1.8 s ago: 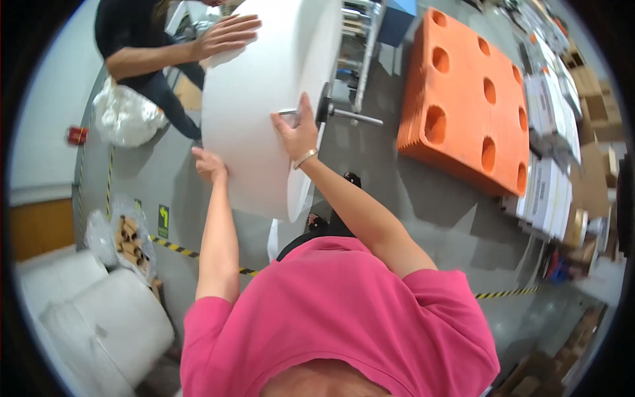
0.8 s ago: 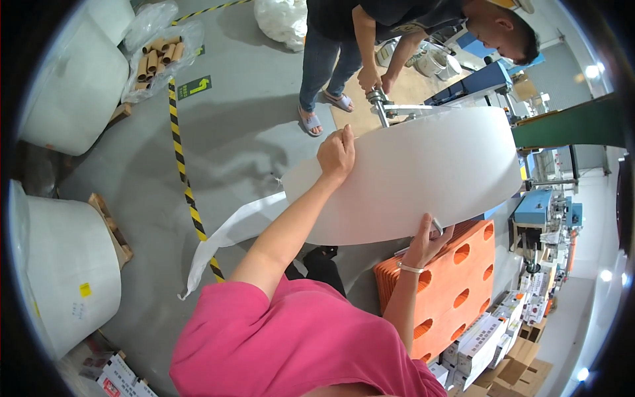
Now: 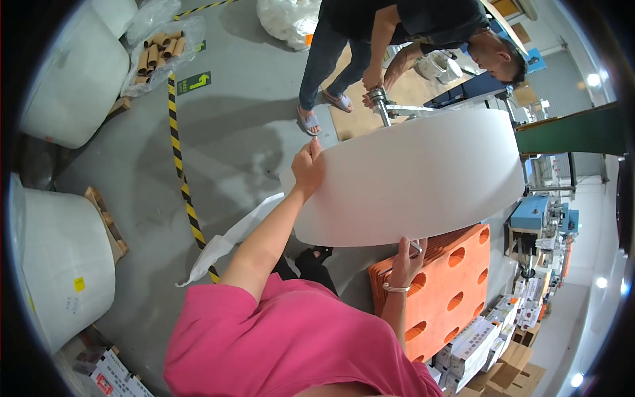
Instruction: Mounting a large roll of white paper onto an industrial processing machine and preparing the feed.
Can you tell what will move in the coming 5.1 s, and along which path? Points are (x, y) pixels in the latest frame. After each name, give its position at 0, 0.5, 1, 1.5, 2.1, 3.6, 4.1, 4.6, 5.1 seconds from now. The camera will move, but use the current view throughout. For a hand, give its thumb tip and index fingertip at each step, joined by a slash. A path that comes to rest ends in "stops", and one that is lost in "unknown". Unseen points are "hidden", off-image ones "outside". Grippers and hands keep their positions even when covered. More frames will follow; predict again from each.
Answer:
large white paper roll: (412, 179) (411, 184) (412, 183) (414, 188) (412, 197) (392, 176) (389, 136) (402, 152) (414, 168)
metal hex key: (417, 246) (408, 251) (405, 248) (410, 251) (420, 260) (367, 302) (328, 289) (432, 343) (338, 235)
left hand: (315, 140)/(319, 153) (305, 146)/(311, 159) (296, 149)/(305, 161) (331, 138)/(334, 155) (335, 141)/(342, 156) (387, 172)/(371, 136) (325, 144)/(336, 132) (379, 181)/(375, 137) (365, 155)/(356, 122)
right hand: (403, 238)/(421, 230) (392, 244)/(413, 235) (393, 241)/(416, 232) (397, 246)/(418, 232) (405, 255)/(421, 241) (367, 284)/(365, 278) (332, 283)/(325, 278) (432, 331)/(431, 326) (338, 245)/(333, 240)

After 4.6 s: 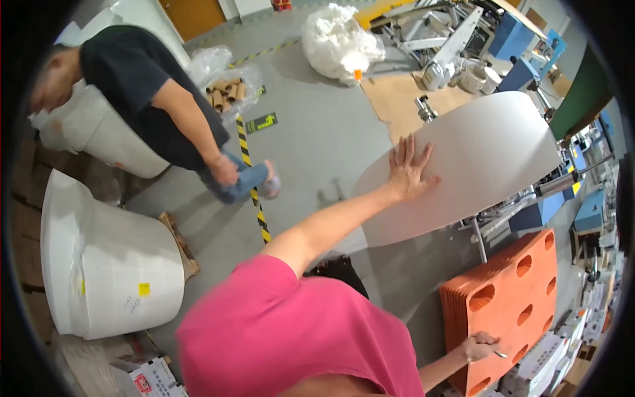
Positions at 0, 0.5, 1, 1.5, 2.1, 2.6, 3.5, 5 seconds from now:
large white paper roll: (461, 167) (473, 180) (474, 213) stops
metal hex key: (494, 350) (406, 222) (375, 137) (349, 112) (399, 55) (438, 44) (558, 80) (461, 106)
left hand: (440, 183)/(431, 145) (425, 161)/(414, 134) (359, 184)/(362, 185) (343, 116)/(343, 118) (335, 81)/(331, 85) (368, 61)/(367, 64) (436, 117)/(433, 122) (440, 107)/(436, 108)
right hand: (495, 337)/(494, 332) (406, 230)/(402, 227) (365, 143)/(362, 144) (349, 97)/(350, 101) (399, 54)/(403, 56) (437, 43)/(437, 45) (556, 76)/(575, 80) (462, 101)/(458, 105)

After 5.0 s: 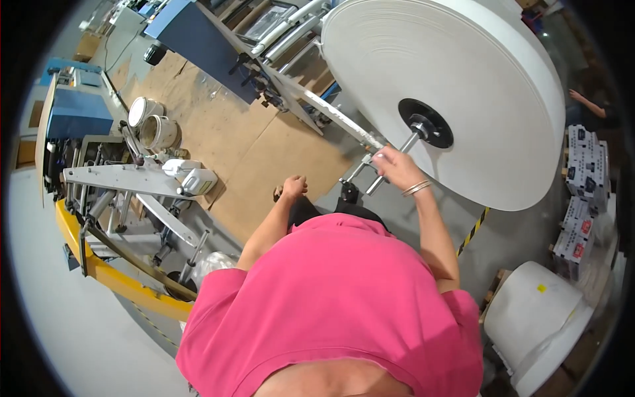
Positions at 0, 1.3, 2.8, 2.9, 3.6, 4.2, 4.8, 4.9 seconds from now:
large white paper roll: (444, 99) (461, 94) (489, 103) (490, 103) (477, 93) (460, 92) (469, 96) (469, 98)
metal hex key: (382, 159) (461, 91) (521, 156) (521, 157) (520, 149) (554, 139) (516, 153) (515, 152)
left hand: (303, 179)/(305, 182) (370, 16)/outside (407, 13)/(407, 4) (404, 12)/(404, 4) (397, 17)/(388, 9) (347, 6)/(342, 8) (322, 6)/(319, 8) (320, 6)/(313, 9)
right hand: (374, 161)/(375, 164) (460, 96)/(475, 80) (514, 124)/(531, 104) (514, 123)/(531, 104) (512, 115)/(523, 91) (551, 90)/(571, 81) (513, 117)/(532, 102) (510, 115)/(530, 99)

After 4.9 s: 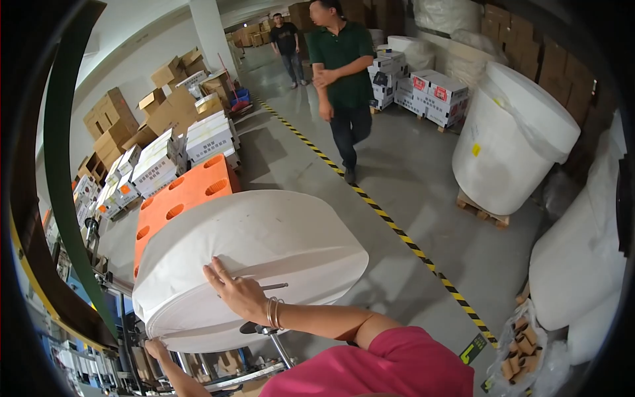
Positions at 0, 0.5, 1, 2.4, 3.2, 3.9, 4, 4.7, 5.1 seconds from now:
metal hex key: (264, 288) (263, 289) (266, 288) hidden (236, 276) (231, 283) (229, 284) (224, 295) (312, 336)
left hand: (152, 338)/(153, 342) (154, 338)/(155, 341) (153, 336)/(152, 337) (159, 317)/(170, 312) (160, 327)/(161, 324) (168, 322)/(171, 321) (171, 326)/(173, 324) (224, 334)/(229, 330) (283, 342)/(286, 342)
right hand: (227, 288)/(210, 266) (225, 291)/(207, 269) (226, 289)/(210, 266) (227, 280)/(212, 262) (232, 266)/(216, 252) (227, 270)/(206, 260) (226, 273)/(203, 266) (231, 282)/(202, 273) (289, 347)/(280, 339)

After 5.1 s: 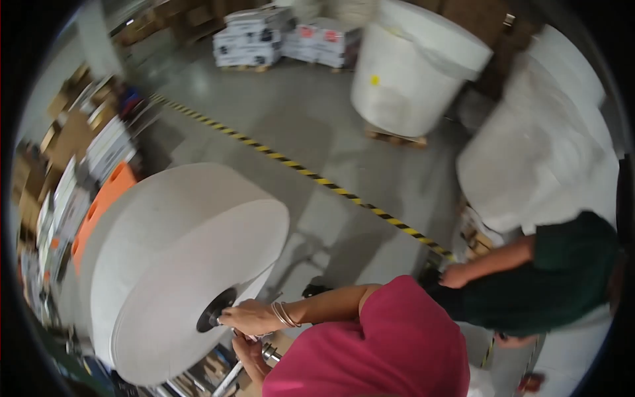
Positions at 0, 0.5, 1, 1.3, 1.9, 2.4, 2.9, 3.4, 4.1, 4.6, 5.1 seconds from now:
large white paper roll: (184, 270) (184, 270) (184, 270) (184, 270) (184, 270) (184, 270) (184, 270) (172, 265) (171, 275) (161, 274) (165, 272)
metal hex key: (256, 307) (304, 327) (282, 349) (281, 360) (282, 357) (277, 370) (267, 374) (230, 320) (128, 333) (144, 313) (162, 292)
left hand: (238, 324)/(241, 322) (270, 323)/(277, 316) (265, 329)/(278, 326) (263, 337)/(277, 335) (267, 342)/(273, 340) (261, 342)/(266, 339) (222, 365)/(225, 362) (122, 347)/(104, 331) (129, 355)/(112, 343) (137, 384)/(125, 377) (142, 380)/(131, 374)
right hand: (239, 326)/(228, 321) (280, 337)/(278, 332) (282, 351)/(280, 346) (282, 362)/(276, 358) (286, 357)/(278, 355) (280, 368)/(267, 366) (273, 370)/(257, 374) (236, 311)/(210, 315) (119, 324)/(104, 316) (130, 301)/(125, 285) (151, 275)/(138, 263)

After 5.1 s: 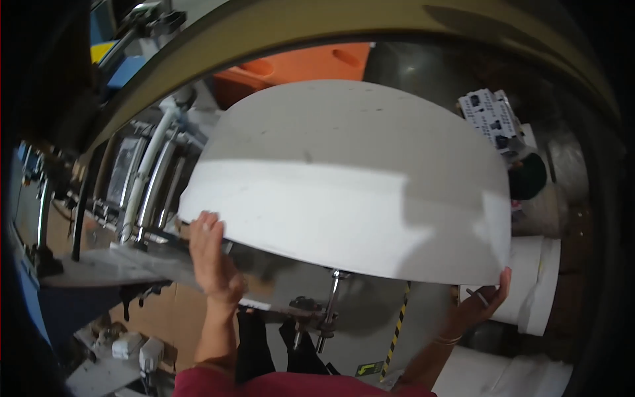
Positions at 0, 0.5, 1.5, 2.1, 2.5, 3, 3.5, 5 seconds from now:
metal hex key: (478, 297) (481, 288) (471, 299) (464, 302) (470, 294) (475, 294) (473, 295) (475, 277)
left hand: (218, 250)/(217, 224) (242, 252)/(250, 227) (331, 270)/(364, 245) (354, 275)/(374, 265) (366, 272)/(387, 257) (245, 257)/(244, 221) (262, 243)/(247, 219) (280, 243)/(306, 212)
right hand: (491, 283)/(503, 272) (499, 278)/(508, 266) (478, 278)/(498, 268) (462, 280)/(488, 271) (469, 275)/(492, 266) (473, 273)/(495, 267) (471, 277)/(492, 269) (475, 265)/(494, 260)

